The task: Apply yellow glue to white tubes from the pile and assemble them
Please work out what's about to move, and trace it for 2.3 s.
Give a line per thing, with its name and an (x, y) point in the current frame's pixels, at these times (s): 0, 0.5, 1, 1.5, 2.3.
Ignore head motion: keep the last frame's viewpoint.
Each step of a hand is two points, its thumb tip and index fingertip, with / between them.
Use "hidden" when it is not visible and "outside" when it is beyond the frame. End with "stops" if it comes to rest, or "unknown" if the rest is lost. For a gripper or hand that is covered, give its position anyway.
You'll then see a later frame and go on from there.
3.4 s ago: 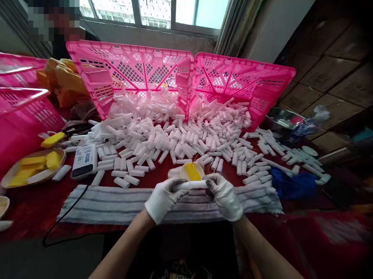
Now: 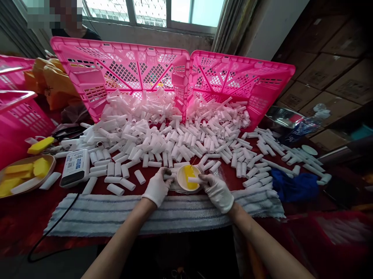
white plastic tube: (170, 173) (170, 177) (168, 183) (183, 196) (202, 208)
white plastic tube: (196, 180) (197, 183) (200, 188) (199, 193) (209, 208)
left hand: (172, 178)/(171, 174) (174, 179)/(174, 173) (177, 186)/(171, 178) (189, 203)/(190, 196) (204, 197)/(200, 206)
right hand: (201, 181)/(198, 177) (199, 186)/(199, 179) (207, 183)/(206, 183) (202, 184)/(202, 187) (214, 194)/(211, 205)

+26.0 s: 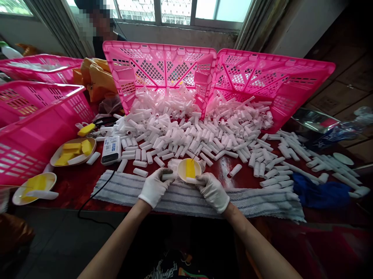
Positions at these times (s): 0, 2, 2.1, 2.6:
white plastic tube: hidden hidden (167, 158) (172, 166)
white plastic tube: hidden (205, 159) (210, 159) (194, 167)
left hand: (176, 178)/(172, 171) (168, 168)/(168, 162) (171, 168)/(170, 160) (176, 165)/(175, 161)
right hand: (197, 182)/(197, 179) (208, 161)/(211, 162) (211, 162)/(212, 161) (198, 168)/(196, 167)

